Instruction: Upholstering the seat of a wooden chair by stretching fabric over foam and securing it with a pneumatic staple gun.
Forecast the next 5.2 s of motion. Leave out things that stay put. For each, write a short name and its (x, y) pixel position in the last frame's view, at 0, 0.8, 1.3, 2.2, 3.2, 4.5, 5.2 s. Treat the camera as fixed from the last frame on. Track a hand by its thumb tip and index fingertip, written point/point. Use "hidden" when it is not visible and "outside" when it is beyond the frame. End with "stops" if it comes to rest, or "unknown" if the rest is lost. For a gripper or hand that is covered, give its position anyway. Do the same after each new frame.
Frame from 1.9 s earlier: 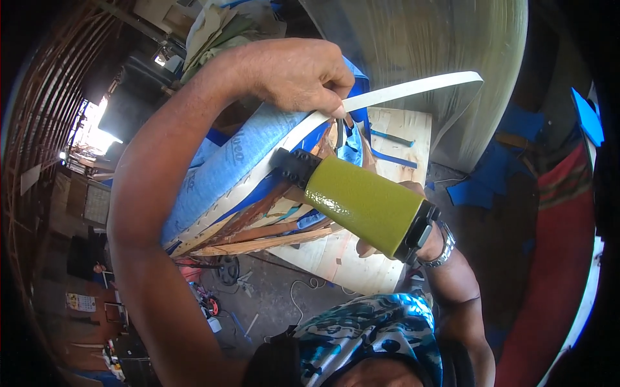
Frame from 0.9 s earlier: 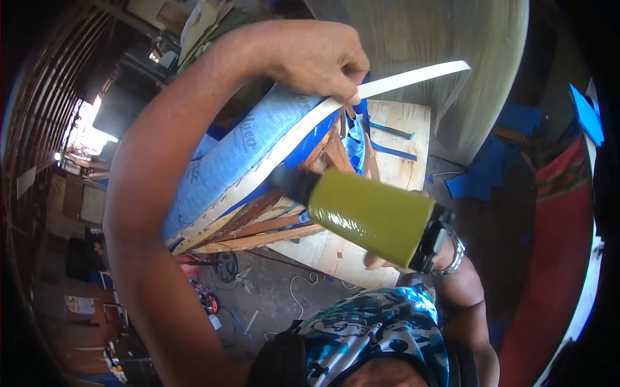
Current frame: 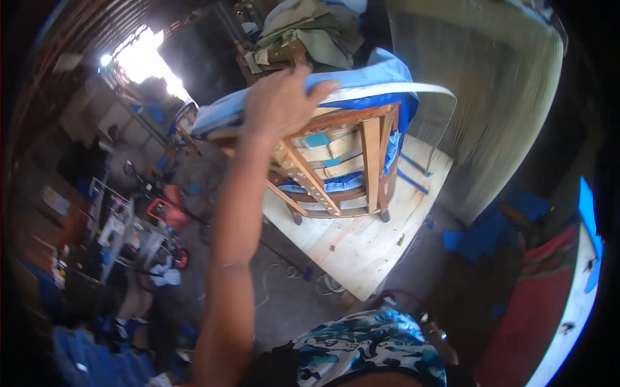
green pneumatic staple gun: (426, 324) (429, 319) (431, 316) (414, 226) hidden hidden hidden
white tack strip: (363, 91) (363, 91) (363, 91) (363, 91) (394, 115) (376, 110) (388, 102)
blue upholstery fabric: (339, 81) (339, 81) (339, 81) (339, 81) (339, 81) (383, 84) (400, 81)
left hand: (329, 84)/(305, 76) (325, 337)/(326, 336) (276, 257)/(279, 251) (364, 84)/(339, 69) (386, 101)/(379, 81) (395, 93)/(377, 75) (397, 92)/(396, 72)
right hand: (407, 307)/(417, 307) (419, 326)/(432, 323) (423, 322)/(434, 321) (402, 238)/(403, 232) (430, 107)/(433, 103) (412, 93)/(414, 101) (426, 119)/(431, 114)

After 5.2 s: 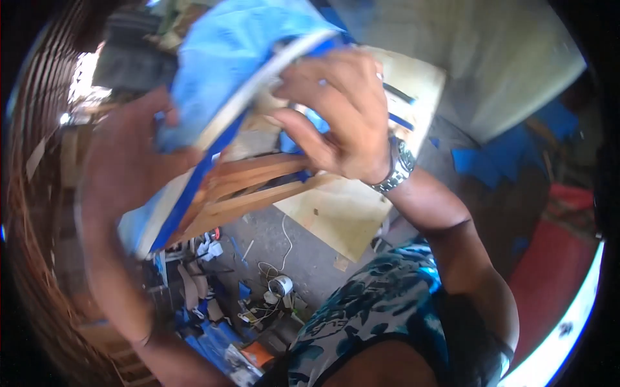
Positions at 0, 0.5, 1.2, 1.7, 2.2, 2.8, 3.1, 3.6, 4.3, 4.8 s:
green pneumatic staple gun: hidden (386, 147) (370, 170) (329, 183) (344, 165) (329, 188) (320, 184) (324, 198) (307, 222) (317, 197)
white tack strip: (242, 97) (234, 126) (256, 116) (254, 120) (253, 123) (251, 122) (251, 123) (251, 122) (254, 115) (253, 112)
blue upholstery fabric: (223, 73) (180, 163) stops
left hand: (189, 151)/(163, 126) (215, 146)/(177, 127) (218, 146)/(200, 117) (214, 147)/(193, 118) (212, 149)/(189, 125) (217, 148)/(196, 119) (216, 147)/(198, 117) (216, 147)/(202, 114) (218, 149)/(207, 105) (223, 146)/(209, 109)
right hand: (296, 119)/(302, 104) (382, 172)/(395, 157) (378, 201)/(380, 191) (335, 250)/(311, 182) (343, 242)/(326, 186) (328, 255)/(310, 202) (325, 253)/(311, 223) (326, 263)/(317, 229) (309, 279)/(283, 212) (313, 275)/(303, 221)

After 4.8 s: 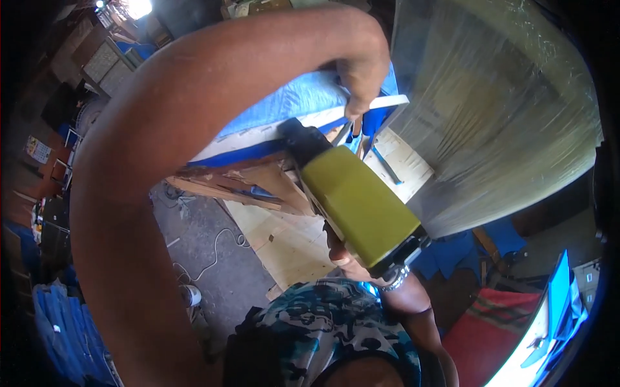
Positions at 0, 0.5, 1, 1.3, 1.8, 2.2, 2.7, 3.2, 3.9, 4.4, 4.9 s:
green pneumatic staple gun: (356, 203) (375, 217) (371, 247) (365, 236) (362, 217) (366, 210) stops
white tack strip: (331, 115) (331, 116) (327, 110) (350, 105) (367, 101) (367, 101) (363, 154) (334, 117) (340, 113) (341, 104) (337, 97)
blue upholstery fabric: (295, 100) (295, 100) (295, 100) (295, 100) (295, 100) (355, 81) (360, 82) (358, 83) (360, 76) (360, 68) (366, 68)
left hand: (348, 119)/(339, 88) (345, 117)/(339, 83) (361, 101)/(349, 65) (417, 86)/(402, 71) (330, 66)/(338, 43) (345, 72)/(323, 64) (348, 70)/(323, 59) (343, 69)/(321, 58) (339, 112)/(342, 91) (340, 102)/(342, 83) (352, 93)/(344, 67)
right hand: (322, 271)/(330, 220) (323, 264)/(332, 235) (356, 280)/(363, 245) (371, 260)/(373, 242) (357, 232)/(357, 219) (344, 193)/(339, 190) (382, 146)/(379, 139) (351, 116)/(342, 114) (351, 111)/(344, 112) (363, 101)/(356, 100) (357, 93)/(350, 99)

